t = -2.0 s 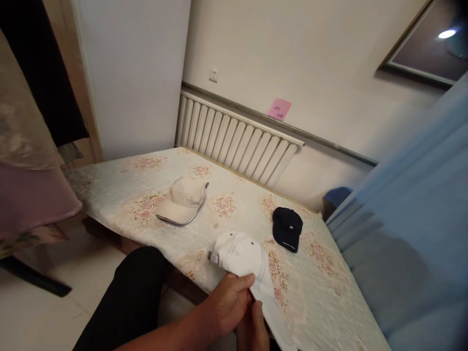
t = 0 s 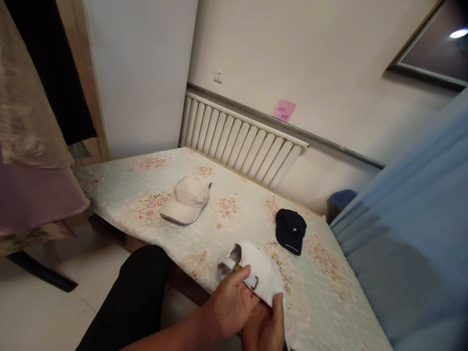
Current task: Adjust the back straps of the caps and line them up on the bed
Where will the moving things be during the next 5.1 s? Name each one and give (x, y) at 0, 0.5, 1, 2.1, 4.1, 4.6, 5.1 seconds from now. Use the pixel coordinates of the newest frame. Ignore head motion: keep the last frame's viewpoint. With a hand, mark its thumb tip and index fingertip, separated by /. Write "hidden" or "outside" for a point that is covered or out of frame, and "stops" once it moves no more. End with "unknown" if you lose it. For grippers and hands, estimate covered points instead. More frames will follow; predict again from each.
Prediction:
white baseball cap: (256, 270) (257, 270) (252, 269) (255, 273) (243, 266) (242, 265) (242, 273)
left hand: (251, 264)/(261, 259) (252, 261)/(257, 257) (253, 266)/(257, 257) (243, 260)/(252, 260) (239, 264)/(241, 245) (242, 282)/(244, 288) (236, 287)/(241, 286)
right hand: (279, 292)/(268, 272) (282, 291)/(270, 270) (267, 283)/(260, 268) (272, 280)/(261, 262) (253, 265)/(256, 256) (249, 270)/(246, 262) (248, 273)/(248, 260)

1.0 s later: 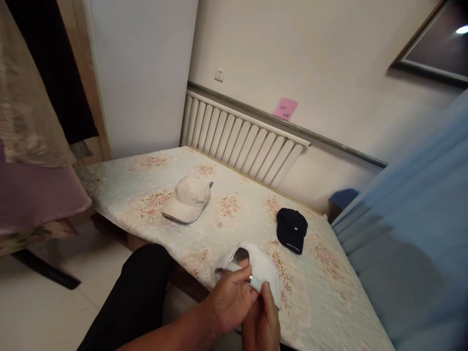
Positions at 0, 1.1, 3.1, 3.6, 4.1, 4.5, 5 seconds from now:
white baseball cap: (253, 268) (256, 272) (245, 265) (243, 264) (243, 272) (244, 276) (248, 279)
left hand: (255, 265)/(259, 257) (244, 259)/(254, 260) (240, 263)/(243, 244) (243, 281)/(245, 287) (237, 286)/(242, 285) (237, 285)/(236, 283) (239, 282)/(236, 282)
right hand: (268, 282)/(261, 267) (274, 279)/(262, 261) (254, 264)/(257, 255) (250, 269)/(247, 261) (249, 272)/(249, 259) (248, 273)/(248, 264) (237, 303)/(243, 287)

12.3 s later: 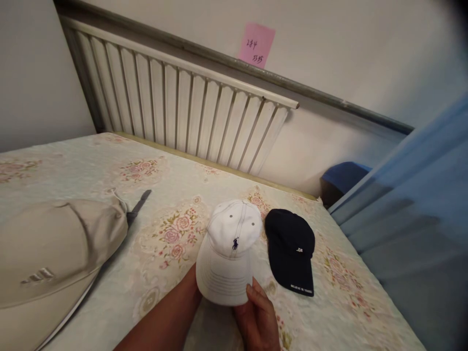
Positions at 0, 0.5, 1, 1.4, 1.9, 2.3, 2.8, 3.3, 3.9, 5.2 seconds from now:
white baseball cap: (230, 250) (244, 218) (243, 220) (244, 230) (246, 234) stops
right hand: (250, 285)/(242, 264) (253, 247)/(253, 234) (252, 243)/(254, 237) (255, 259)/(258, 256) (257, 265)/(260, 263) (259, 266)/(262, 263) (264, 296)/(268, 287) (238, 348)/(235, 319) outside/(232, 336) outside

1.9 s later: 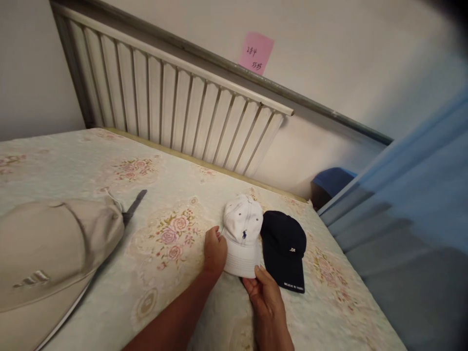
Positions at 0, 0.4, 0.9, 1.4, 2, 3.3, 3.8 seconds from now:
left hand: (219, 237)/(218, 227) (220, 238)/(219, 227) (220, 240)/(221, 228) (216, 275)/(221, 255) outside outside outside
right hand: (254, 265)/(256, 263) (256, 265)/(258, 263) (260, 295)/(263, 286) (235, 345)/(233, 318) outside/(230, 334) outside outside

